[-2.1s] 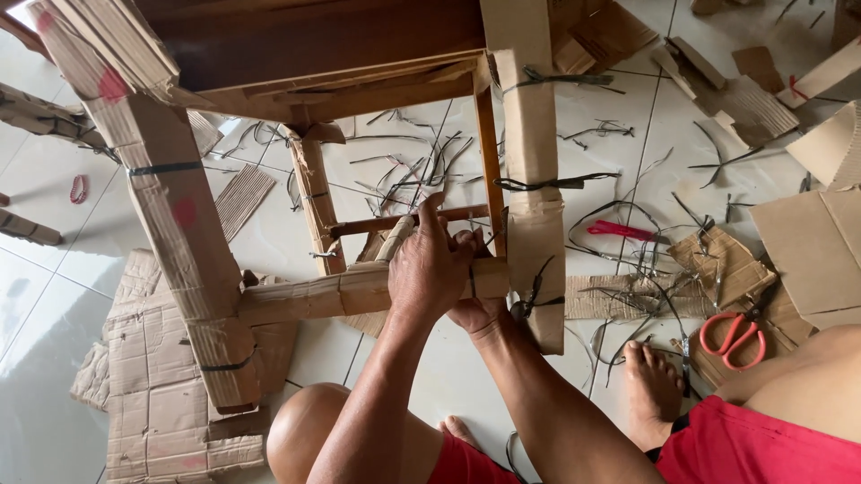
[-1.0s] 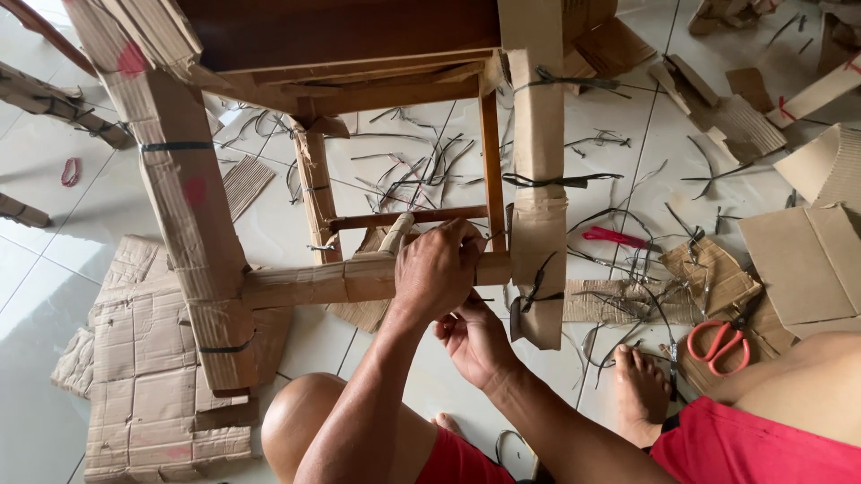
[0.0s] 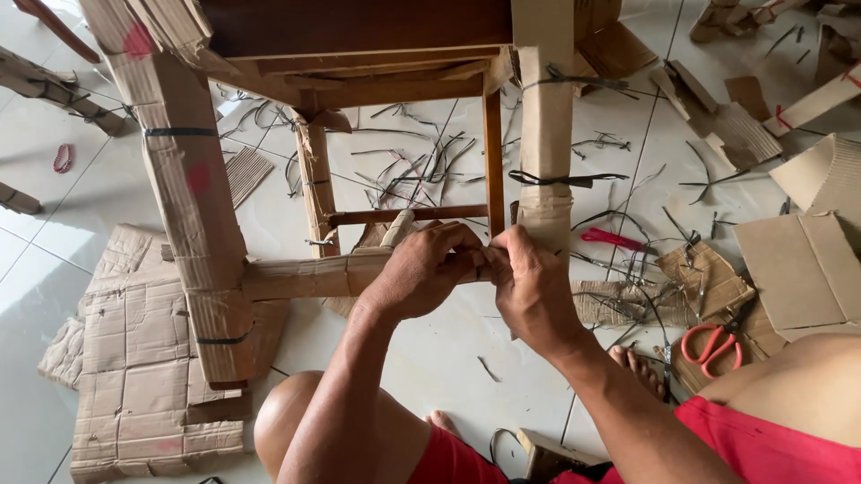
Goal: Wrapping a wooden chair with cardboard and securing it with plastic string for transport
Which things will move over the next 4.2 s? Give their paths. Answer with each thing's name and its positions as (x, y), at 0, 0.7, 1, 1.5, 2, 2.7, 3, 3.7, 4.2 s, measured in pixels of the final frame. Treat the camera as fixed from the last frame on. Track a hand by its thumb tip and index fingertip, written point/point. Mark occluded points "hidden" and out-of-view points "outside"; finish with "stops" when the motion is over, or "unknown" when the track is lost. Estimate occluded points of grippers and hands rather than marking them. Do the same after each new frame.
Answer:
left hand: (473, 261)/(472, 264) (468, 261)/(470, 262) (471, 258)/(473, 256) (471, 273)/(470, 265) (464, 273)/(471, 248) (473, 273)/(480, 253) (480, 272)/(482, 258) (476, 250)/(474, 251) (464, 235)/(458, 226)
right hand: (484, 249)/(490, 256) (485, 255)/(484, 265) (488, 265)/(479, 277) (488, 258)/(475, 269) (489, 261)/(479, 272) (492, 256)/(483, 266) (493, 256)/(485, 265) (487, 266)/(488, 251) (483, 270)/(480, 276)

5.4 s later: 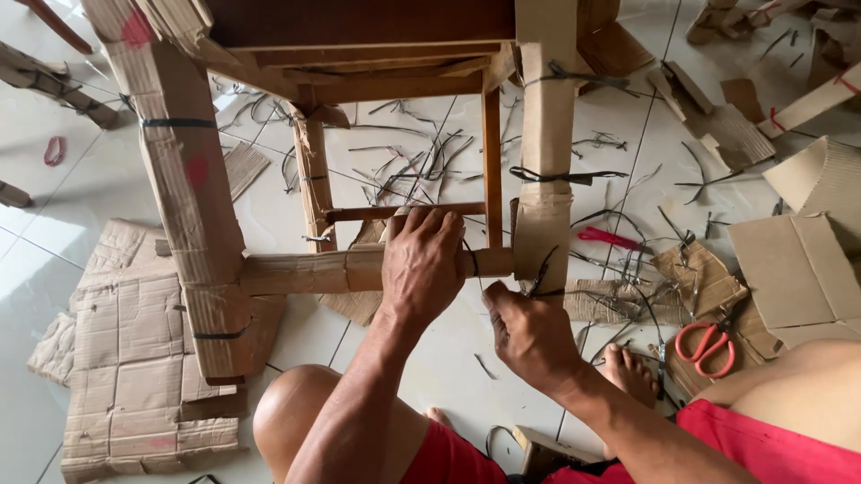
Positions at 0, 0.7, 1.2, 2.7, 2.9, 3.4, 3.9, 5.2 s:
wooden chair wrapped in cardboard: (366, 137) (366, 137) (376, 124) (425, 128) (431, 121) (432, 120) (421, 128) (413, 127)
black plastic string: (474, 262) (479, 260) (590, 227) stops
left hand: (459, 236)/(458, 231) (473, 224)/(472, 224) (195, 212)/(165, 233) (454, 295)/(434, 248) (459, 282)/(446, 260) (438, 293)/(444, 257) (433, 299)/(424, 277) (414, 298)/(429, 266)
right hand: (489, 300)/(486, 307) (477, 302)/(470, 302) (575, 277)/(555, 261) (675, 232)/(656, 246) (675, 230)/(653, 242) (675, 219)/(656, 247) (687, 223)/(661, 239) (531, 351)/(528, 339)

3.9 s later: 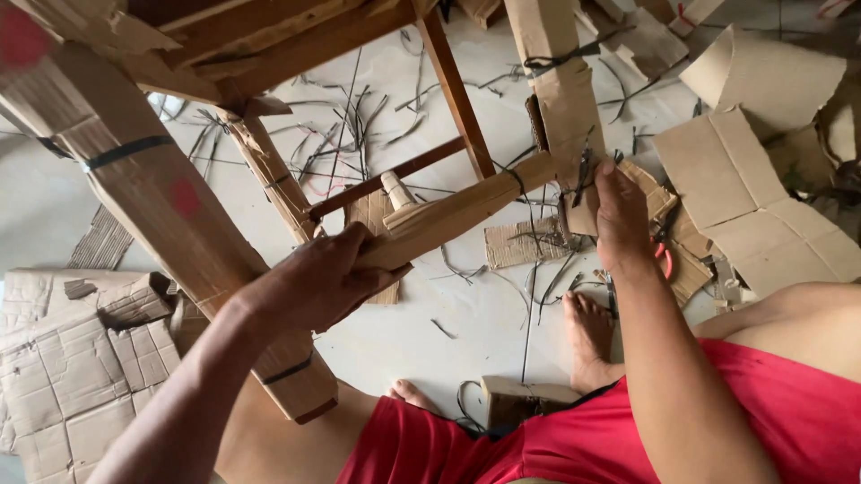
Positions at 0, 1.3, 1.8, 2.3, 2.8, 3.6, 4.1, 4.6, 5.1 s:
black plastic string: hidden (519, 273) (459, 280) (505, 215) (406, 253) (384, 280) (385, 272) (387, 265) (381, 260)
left hand: (382, 284)/(370, 263) (364, 287)/(372, 251) (375, 286)/(373, 251) (383, 284)/(378, 259) (386, 272)/(380, 247) (364, 237)/(358, 233) (366, 228)/(365, 228) (404, 308)/(406, 307) (405, 288)/(404, 281)
right hand: (614, 161)/(595, 181) (498, 314)/(493, 303) (483, 278)/(462, 279) (510, 202)/(500, 209) (419, 250)/(407, 267) (390, 262)/(385, 255) (394, 267)/(387, 267) (415, 307)/(407, 264) (421, 294)/(402, 303)

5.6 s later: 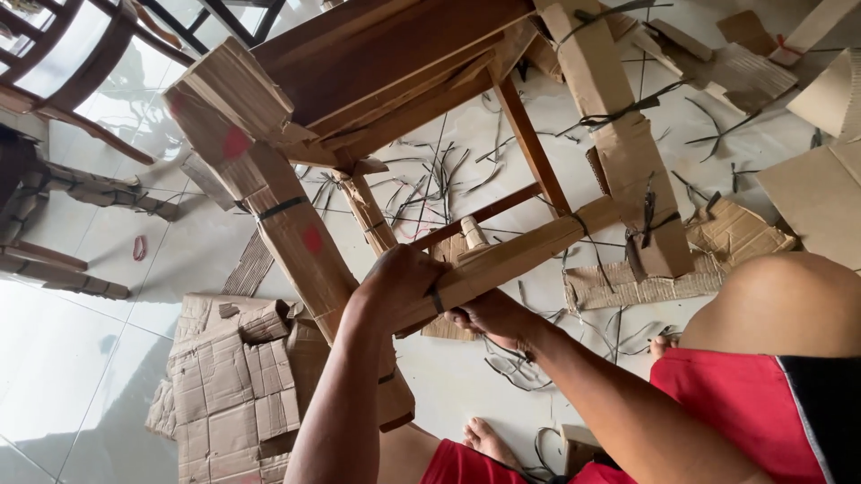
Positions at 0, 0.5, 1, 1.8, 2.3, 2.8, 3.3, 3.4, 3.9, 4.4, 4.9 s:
black plastic string: (436, 298) (431, 295) (432, 313) (425, 304) (415, 306) (434, 304) (436, 317) (427, 305) stops
left hand: (429, 275)/(429, 286) (425, 256)/(417, 266) (416, 267)/(408, 280) (428, 324)/(427, 321) (415, 313)/(433, 324) (431, 354)/(429, 347) (447, 354)/(453, 353) (447, 350)/(455, 346) (439, 323)/(447, 338) (428, 339)/(430, 331) (426, 337)/(423, 330)
right hand: (442, 298)/(446, 307) (452, 313)/(454, 327) (450, 351)/(450, 358) (454, 404)/(444, 413) (444, 306)/(419, 295) (421, 250)/(428, 257) (427, 269)/(428, 281) (437, 303)/(435, 312) (456, 352)/(456, 349) (445, 336)/(446, 325) (447, 327)/(441, 346)

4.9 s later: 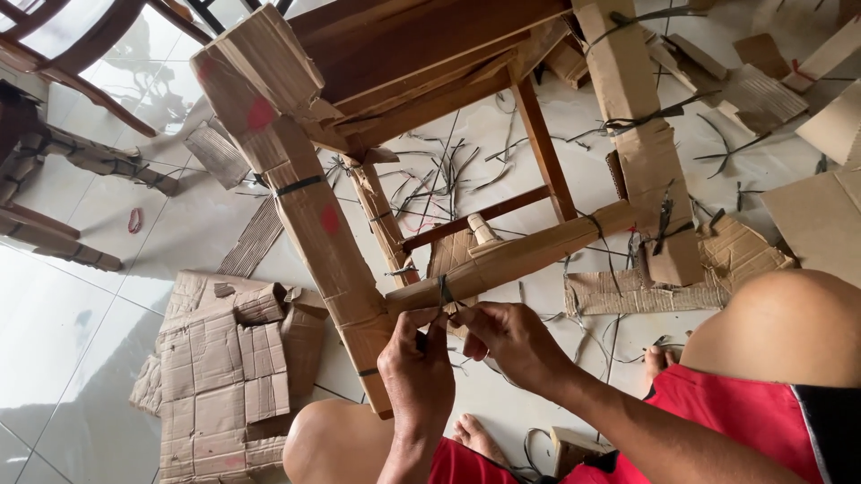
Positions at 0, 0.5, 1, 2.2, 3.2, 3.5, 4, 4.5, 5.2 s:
left hand: (441, 325)/(439, 318) (446, 326)/(438, 320) (425, 328)/(423, 329) (436, 320)/(438, 318) (416, 275)/(414, 283) (452, 319)/(457, 319) (457, 326)/(467, 324) (452, 313)/(465, 314) (463, 321)/(463, 323)
right hand: (464, 317)/(454, 336) (482, 294)/(492, 311) (487, 298)/(486, 304) (492, 319)/(492, 335) (478, 321)/(472, 336) (480, 304)/(474, 322) (477, 298)/(468, 318) (486, 307)/(477, 322) (479, 343)/(456, 306)

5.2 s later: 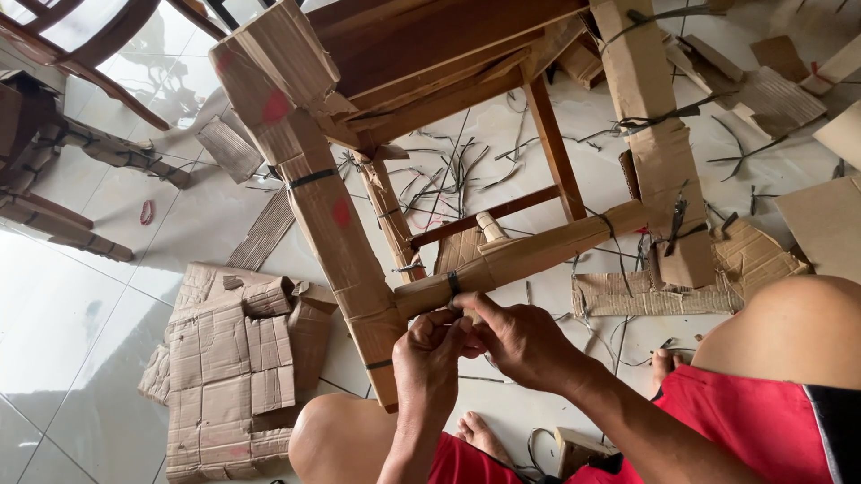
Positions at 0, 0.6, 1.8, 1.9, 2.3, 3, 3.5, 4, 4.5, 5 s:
left hand: (466, 321)/(466, 323) (454, 317)/(462, 316) (459, 324)/(447, 301) (460, 324)/(445, 298) (464, 329)/(446, 298) (464, 332)/(441, 300) (454, 330)/(435, 316) (458, 332)/(456, 313) (459, 339)/(470, 324) (465, 320)/(471, 319)
right hand: (481, 344)/(460, 306) (500, 329)/(462, 301) (489, 321)/(468, 300) (486, 320)/(468, 300) (463, 318)/(466, 313) (463, 322)/(466, 320) (487, 293)/(490, 298) (492, 301)/(489, 309) (477, 337)/(477, 340) (489, 393)/(498, 401)

